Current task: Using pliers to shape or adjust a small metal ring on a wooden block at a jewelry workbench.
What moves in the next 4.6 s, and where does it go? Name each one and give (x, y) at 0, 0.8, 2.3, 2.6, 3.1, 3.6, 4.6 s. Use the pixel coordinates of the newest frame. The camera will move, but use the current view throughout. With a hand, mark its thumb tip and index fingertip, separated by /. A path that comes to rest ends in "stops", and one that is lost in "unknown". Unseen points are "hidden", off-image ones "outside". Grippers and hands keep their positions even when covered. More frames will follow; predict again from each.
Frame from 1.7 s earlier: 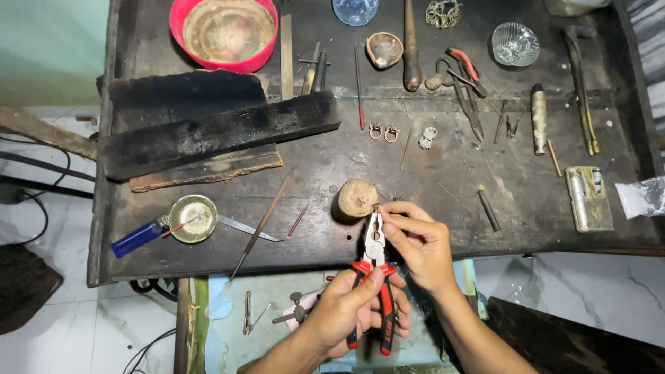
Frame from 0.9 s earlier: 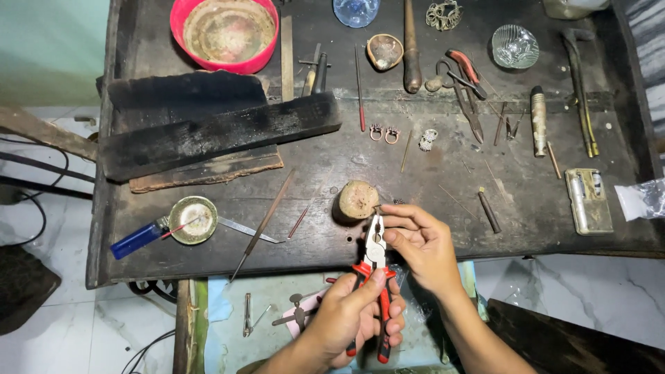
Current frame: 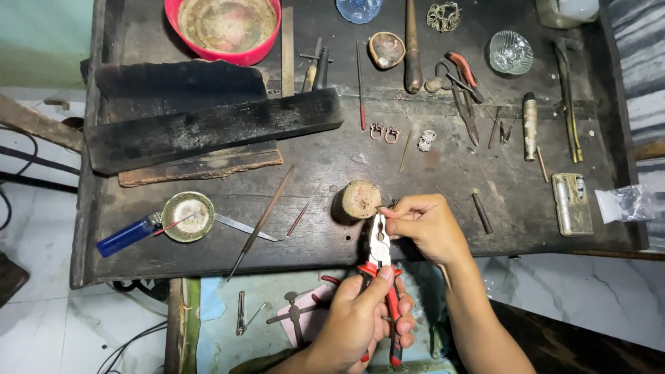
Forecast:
red and black combination pliers: (379, 272) (383, 294) (393, 307) (396, 310) (394, 320) (392, 325) (402, 336)
small copper-colored ring: (380, 211) (393, 233) (409, 246) (413, 251) (418, 269) (419, 275) (422, 245)
left hand: (391, 266)/(401, 290) (395, 302)/(401, 323) (405, 317)/(424, 319) (409, 323)/(428, 323) (422, 344)/(401, 360) (419, 349)/(392, 369) (416, 362)/(435, 343)
right hand: (382, 226)/(392, 225) (399, 236)/(391, 225) (415, 240)/(406, 239) (418, 245)/(411, 245) (424, 261)/(410, 261) (424, 266)/(412, 268) (429, 240)/(413, 234)

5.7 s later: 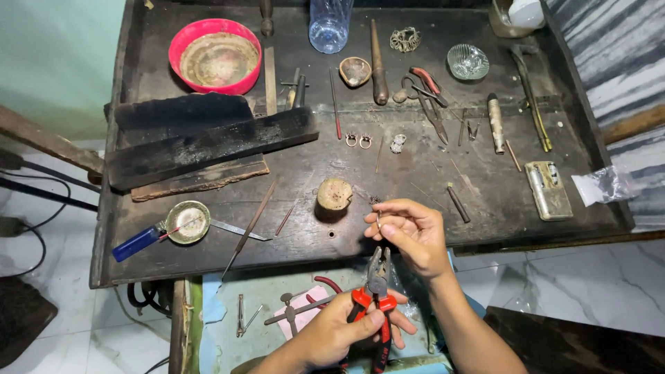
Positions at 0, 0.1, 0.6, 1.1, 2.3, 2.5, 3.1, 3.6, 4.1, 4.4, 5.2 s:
red and black combination pliers: (374, 300) (373, 299) (370, 297) (368, 294) (368, 304) (368, 310) (365, 307) (372, 304) (374, 309) (367, 297) (363, 291)
small copper-colored ring: (378, 221) (377, 220) (373, 222) (382, 219) (379, 251) (380, 257) (381, 258) (382, 234) (379, 213) stops
left hand: (384, 314)/(405, 303) (383, 314)/(404, 303) (380, 309)/(401, 301) (377, 307)/(400, 295) (385, 314)/(396, 310) (394, 329)/(394, 319) (394, 326)/(381, 330) (382, 316)/(404, 296) (384, 324)/(408, 310) (375, 309)/(400, 296) (373, 302)/(395, 290)
right hand: (383, 229)/(376, 208) (381, 233)/(376, 209) (373, 234)/(375, 209) (387, 220)/(381, 214) (384, 242)/(377, 242) (381, 243)/(377, 248) (377, 241)/(376, 250) (388, 224)/(380, 223) (389, 215)/(387, 193) (394, 221)/(384, 203) (392, 223)/(392, 222)

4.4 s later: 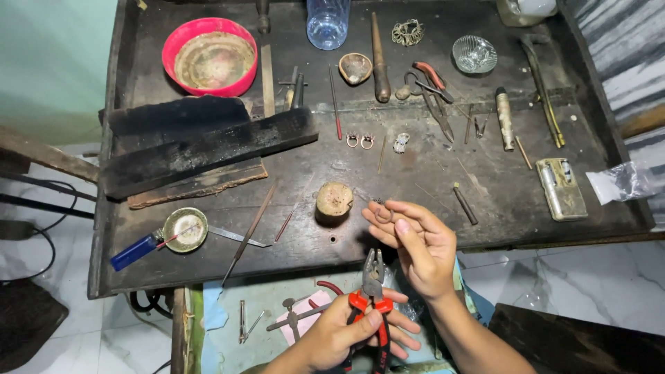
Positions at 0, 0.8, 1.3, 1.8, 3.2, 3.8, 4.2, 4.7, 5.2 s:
red and black combination pliers: (371, 303) (367, 297) (366, 299) (367, 299) (367, 296) (370, 294) (368, 290) (363, 276) (356, 265)
small copper-colored ring: (383, 215) (384, 219) (379, 225) (378, 224) (374, 228) (371, 234) (370, 235) (364, 219) (355, 207)
left hand: (379, 317)/(406, 302) (377, 309)/(401, 294) (376, 311)/(400, 296) (378, 311)/(402, 298) (376, 307)/(402, 294) (377, 307)/(403, 290) (375, 301)/(401, 286) (372, 280)/(393, 280) (363, 263)/(381, 279)
right hand: (399, 225)/(388, 206) (397, 226)/(397, 225) (382, 235)/(383, 215) (380, 235)/(388, 202) (373, 234)/(396, 221) (370, 238)/(388, 225) (368, 239)/(388, 226) (364, 229)/(367, 215) (366, 219)/(359, 207)

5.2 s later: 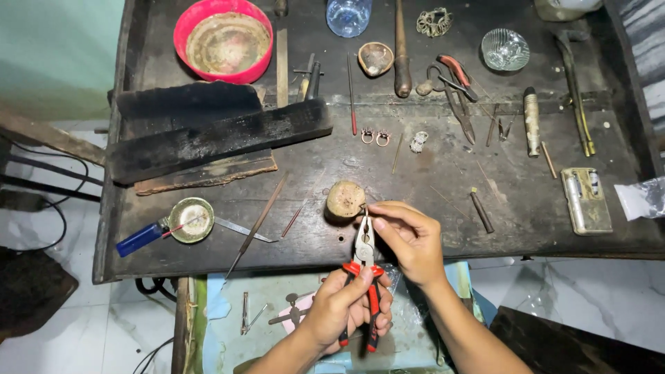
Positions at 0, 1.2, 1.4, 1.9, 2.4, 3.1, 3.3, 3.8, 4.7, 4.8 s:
red and black combination pliers: (363, 270) (368, 273) (368, 274) (366, 281) (377, 295) (380, 299) (379, 301) (367, 298) stops
small copper-colored ring: (366, 210) (369, 210) (370, 210) (367, 213) (378, 228) (380, 226) (385, 220) (388, 221) (376, 239) (375, 239)
left hand: (370, 269)/(388, 287) (375, 269)/(386, 297) (374, 269)/(388, 294) (373, 278)/(387, 299) (385, 303)/(409, 305) (388, 308)/(410, 309) (389, 309)/(411, 312) (376, 309)/(403, 307) (380, 304)/(403, 302) (379, 303)/(402, 301)
right hand: (376, 223)/(370, 210) (371, 221)/(374, 212) (371, 220)/(376, 214) (375, 219)/(371, 210) (380, 226)/(376, 220) (385, 223)/(380, 222) (390, 222)/(394, 229) (388, 232)/(391, 212) (396, 251)/(397, 191) (395, 251)/(395, 193)

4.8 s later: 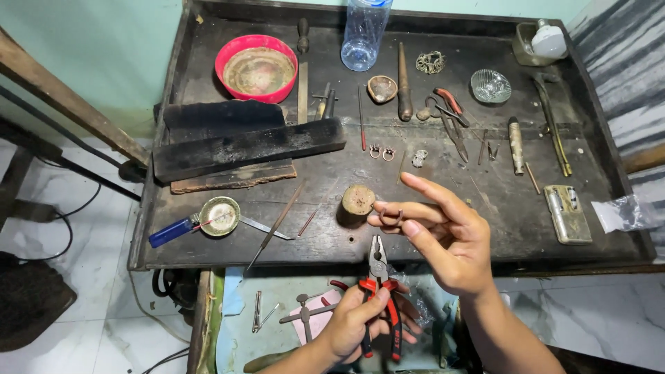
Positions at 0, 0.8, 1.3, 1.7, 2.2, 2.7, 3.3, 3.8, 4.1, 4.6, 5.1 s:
red and black combination pliers: (378, 286) (373, 279) (376, 281) (375, 279) (375, 280) (375, 279) (368, 277) (366, 282) (367, 281) stops
small copper-colored ring: (391, 217) (392, 218) (400, 215) (404, 215) (408, 219) (406, 220) (406, 221) (408, 223) (405, 224) stops
left hand: (389, 291)/(408, 292) (389, 291)/(395, 284) (391, 293)/(398, 283) (389, 293)/(397, 280) (390, 287)/(391, 289) (389, 285)/(395, 296) (387, 285)/(386, 288) (384, 285)/(391, 276) (380, 284)/(392, 271) (383, 286)/(392, 278) (383, 286)/(396, 275)
right hand: (407, 226)/(407, 179) (395, 228)/(389, 207) (401, 226)/(400, 206) (394, 232)/(420, 214) (390, 232)/(415, 210) (401, 234)/(407, 200) (406, 237)/(409, 199) (413, 236)/(408, 205) (408, 235)/(405, 211) (397, 240)/(398, 223) (395, 232)/(403, 214)

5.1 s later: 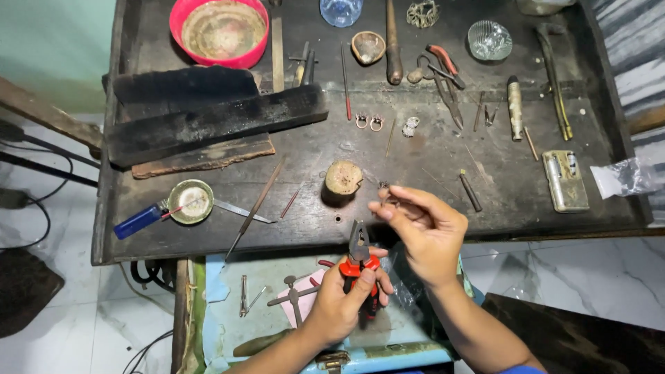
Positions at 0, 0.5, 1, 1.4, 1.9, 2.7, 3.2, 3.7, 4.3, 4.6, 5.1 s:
red and black combination pliers: (359, 267) (364, 274) (370, 278) (369, 277) (365, 275) (361, 272) (360, 271) (355, 268) (364, 277) (359, 269) (350, 258)
small copper-colored ring: (391, 203) (378, 203) (369, 212) (367, 214) (358, 223) (355, 227) (352, 226) (344, 220) (357, 230) (350, 221) (339, 209)
left hand: (372, 270)/(386, 256) (377, 282)/(389, 266) (379, 293)/(395, 272) (376, 290)/(393, 280) (371, 287)/(398, 290) (368, 282)/(397, 299) (367, 278)/(388, 299) (367, 273)/(380, 274) (377, 280)/(392, 298) (371, 269)/(382, 290) (359, 253)/(375, 262)
right hand: (384, 212)/(392, 192) (385, 220)/(383, 191) (386, 225)/(375, 193) (387, 225)/(372, 194) (381, 230)/(360, 207) (374, 230)/(356, 212) (372, 229)/(354, 211) (350, 233)/(336, 217) (351, 230)/(350, 232) (346, 223)/(345, 225) (335, 226)/(333, 211)

